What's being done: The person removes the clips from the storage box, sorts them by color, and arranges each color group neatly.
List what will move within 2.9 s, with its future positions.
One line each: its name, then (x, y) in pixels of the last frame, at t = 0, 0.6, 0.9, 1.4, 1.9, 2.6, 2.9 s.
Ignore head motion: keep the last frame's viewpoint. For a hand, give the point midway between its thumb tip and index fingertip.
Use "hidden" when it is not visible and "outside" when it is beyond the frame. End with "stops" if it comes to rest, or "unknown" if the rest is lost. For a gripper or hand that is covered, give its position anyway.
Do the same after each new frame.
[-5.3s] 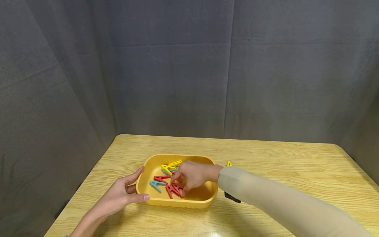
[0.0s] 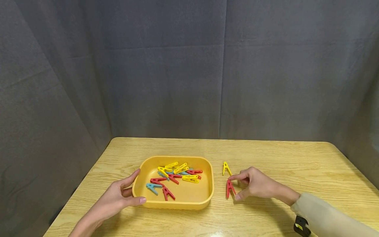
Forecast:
right hand: (229, 185) (228, 185) (228, 185) (229, 185) (228, 185) (222, 174) unknown

